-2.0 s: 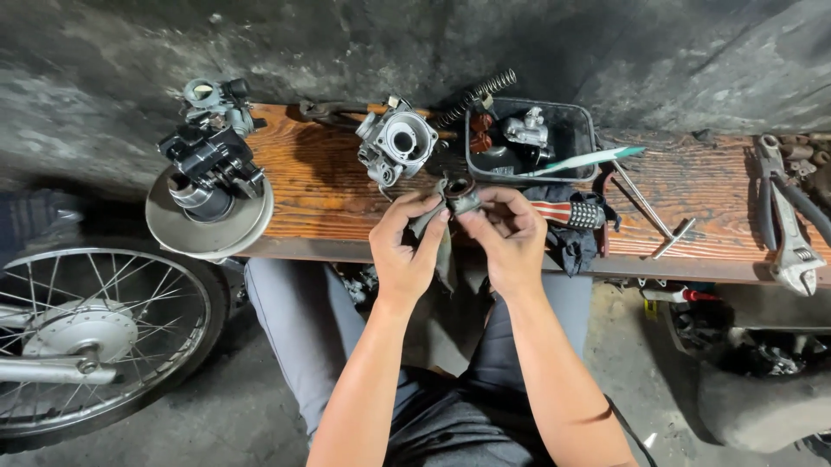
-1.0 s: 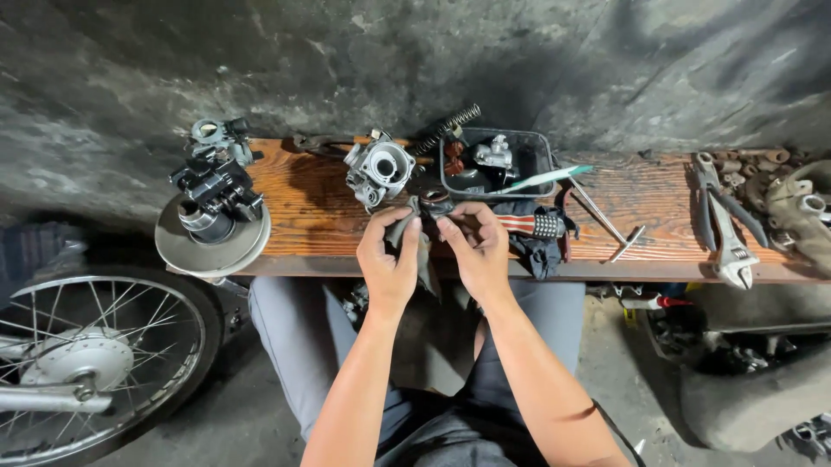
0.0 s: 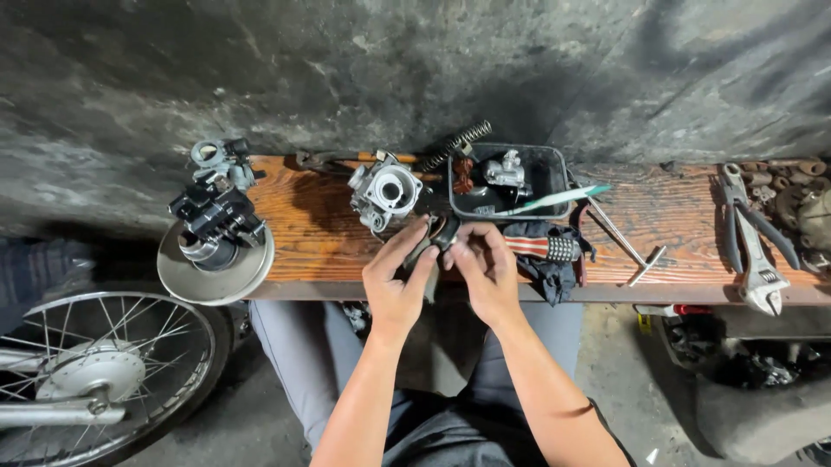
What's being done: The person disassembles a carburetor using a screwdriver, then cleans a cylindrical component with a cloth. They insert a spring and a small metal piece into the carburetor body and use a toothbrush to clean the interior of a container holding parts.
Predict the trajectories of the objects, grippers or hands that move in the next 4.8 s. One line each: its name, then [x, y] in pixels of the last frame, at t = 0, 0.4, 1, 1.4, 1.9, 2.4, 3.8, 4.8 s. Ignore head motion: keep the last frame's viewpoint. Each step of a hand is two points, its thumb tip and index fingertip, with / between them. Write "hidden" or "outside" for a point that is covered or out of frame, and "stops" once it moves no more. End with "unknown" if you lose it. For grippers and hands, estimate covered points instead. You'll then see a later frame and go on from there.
gray cleaning cloth: [419, 252] [418, 251] [420, 262] [418, 261] [420, 260] [425, 262] [416, 213] [441, 257]
cylindrical slide with rubber diaphragm: [441, 230] [445, 226] [444, 228] [447, 228] [446, 228] [449, 224] [450, 172] [463, 198]
left hand: [436, 247]/[428, 225] [434, 243]/[420, 224] [436, 250]/[426, 244] [417, 240]/[413, 229] [430, 247]/[426, 244] [419, 239]/[412, 242] [425, 186]/[412, 183] [460, 227]/[448, 227]
right hand: [457, 244]/[456, 235] [448, 248]/[462, 239] [455, 244]/[452, 232] [452, 247]/[458, 233] [444, 250]/[455, 233] [473, 235]/[464, 223] [454, 197]/[450, 181] [469, 216]/[466, 199]

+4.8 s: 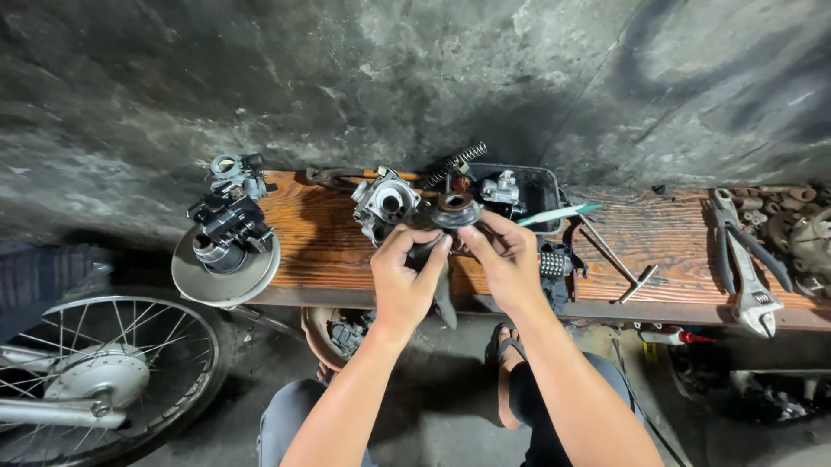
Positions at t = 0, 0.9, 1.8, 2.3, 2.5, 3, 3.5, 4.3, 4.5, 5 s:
gray cleaning cloth: [431, 263] [403, 259] [365, 257] [320, 235] [317, 246] stops
cylindrical slide with rubber diaphragm: [454, 210] [431, 231] [450, 218] [415, 223] [397, 235] [412, 249] [442, 244] [434, 246] [446, 244] [444, 212]
left hand: [451, 237]/[440, 237] [420, 241]/[407, 246] [342, 233]/[338, 227] [326, 233]/[315, 215] [349, 236]/[341, 214] [399, 253]/[389, 248] [430, 239]/[425, 236] [428, 248]/[421, 242] [439, 254]/[424, 242] [364, 217]/[372, 209]
right hand: [460, 227]/[458, 212] [432, 250]/[432, 228] [457, 234]/[459, 215] [422, 242]/[420, 220] [410, 243]/[403, 225] [435, 246]/[423, 233] [445, 248]/[458, 241] [444, 244]/[449, 239] [447, 244]/[447, 229] [441, 204]/[443, 200]

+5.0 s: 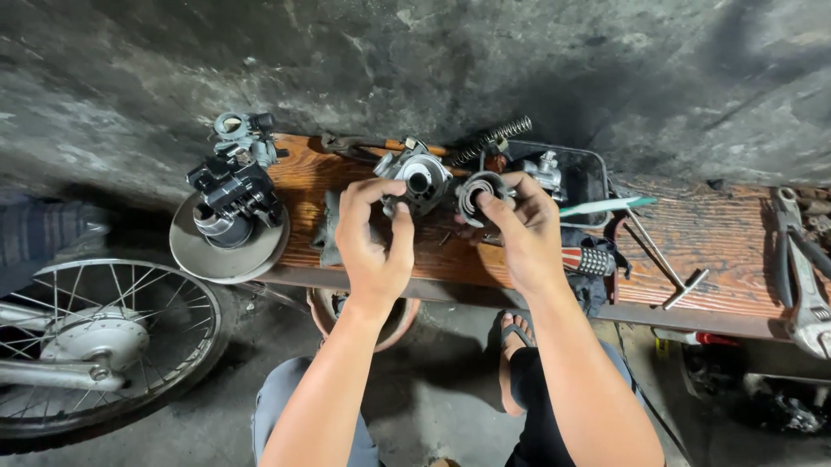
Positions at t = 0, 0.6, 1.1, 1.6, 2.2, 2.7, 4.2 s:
cylindrical slide with rubber diaphragm: [483, 198] [454, 173] [437, 169] [437, 175] [431, 174] stops
left hand: [393, 200]/[403, 191] [424, 196]/[424, 166] [421, 189]/[424, 135] [410, 169]/[415, 140] [426, 172]/[417, 146] [417, 165]/[410, 148] [412, 164]/[402, 170]
right hand: [481, 189]/[482, 184] [454, 169]/[458, 180] [448, 168]/[454, 187] [444, 171]/[450, 195] [448, 175]/[447, 173] [451, 179]/[450, 164] [463, 201]/[452, 215]

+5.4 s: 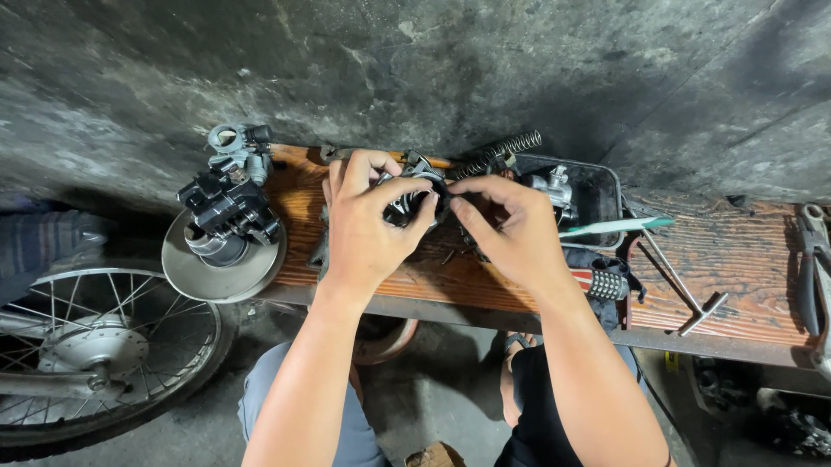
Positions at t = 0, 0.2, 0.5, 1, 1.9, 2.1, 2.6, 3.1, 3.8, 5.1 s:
left hand: [432, 195]/[424, 191] [428, 198]/[423, 192] [429, 193]/[428, 182] [410, 179]/[416, 170] [416, 173]/[419, 165] [411, 168]/[422, 161] [418, 175]/[421, 165] [418, 177]/[429, 169] [429, 219]/[427, 176] [437, 218]/[432, 221]
right hand: [454, 198]/[448, 187] [454, 202]/[442, 187] [462, 193]/[447, 180] [461, 198]/[445, 183] [456, 205]/[434, 181] [453, 207]/[433, 180] [447, 211]/[430, 183] [452, 212]/[434, 187] [465, 204]/[441, 179] [461, 201]/[442, 184]

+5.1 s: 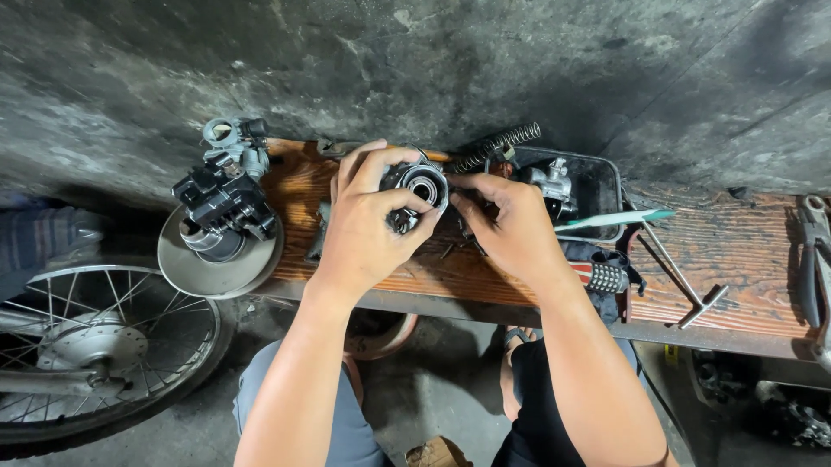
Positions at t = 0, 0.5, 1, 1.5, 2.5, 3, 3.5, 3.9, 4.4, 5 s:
long coil spring: [497, 145] [497, 145] [497, 145] [497, 145] [497, 145] [493, 144] [496, 132] [487, 168] [449, 188] [440, 193]
left hand: [434, 212]/[429, 215] [435, 214]/[428, 216] [428, 213]/[428, 162] [418, 211]/[427, 169] [422, 214]/[427, 169] [419, 212]/[423, 169] [417, 212]/[422, 170] [419, 213]/[423, 171] [417, 216]/[424, 170] [425, 210]/[428, 182]
right hand: [458, 194]/[439, 178] [456, 193]/[441, 179] [449, 194]/[444, 170] [450, 206]/[434, 180] [446, 206]/[446, 204] [525, 153]/[531, 142] [541, 142]/[543, 146] [538, 163]/[550, 170] [479, 189]/[492, 193] [464, 202]/[463, 197]

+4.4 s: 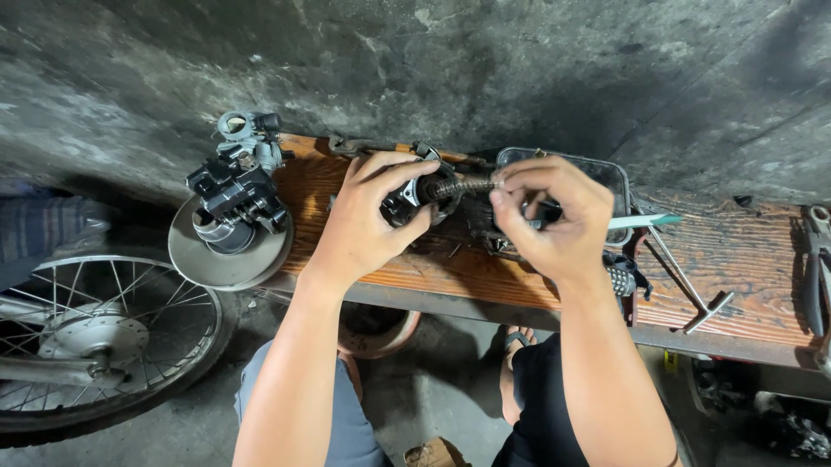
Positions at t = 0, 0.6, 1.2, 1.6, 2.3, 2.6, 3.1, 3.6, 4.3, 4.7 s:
green and white toothbrush: [626, 222] [626, 222] [626, 222] [637, 236] [734, 238] [776, 218] [796, 210] [761, 222] [761, 198] [732, 188]
round metal carburetor cap: hidden hidden hidden hidden hidden hidden [545, 190] [561, 180] [557, 185] [559, 187]
left hand: [429, 213]/[438, 167] [437, 207]/[441, 179] [450, 206]/[438, 167] [556, 265]/[553, 252] [506, 197]/[515, 205] [516, 188]/[510, 192] [546, 207]/[525, 198] [571, 204]/[558, 152] [568, 200]/[555, 159] [570, 202]/[555, 163]
right hand: [492, 187]/[505, 191] [477, 199]/[477, 194] [592, 178]/[593, 159] [649, 211]/[652, 198] [651, 227]/[648, 214] [676, 192]/[671, 190] [675, 183]/[664, 194] [664, 191]/[647, 204] [725, 188]/[711, 195] [705, 187]/[692, 192]

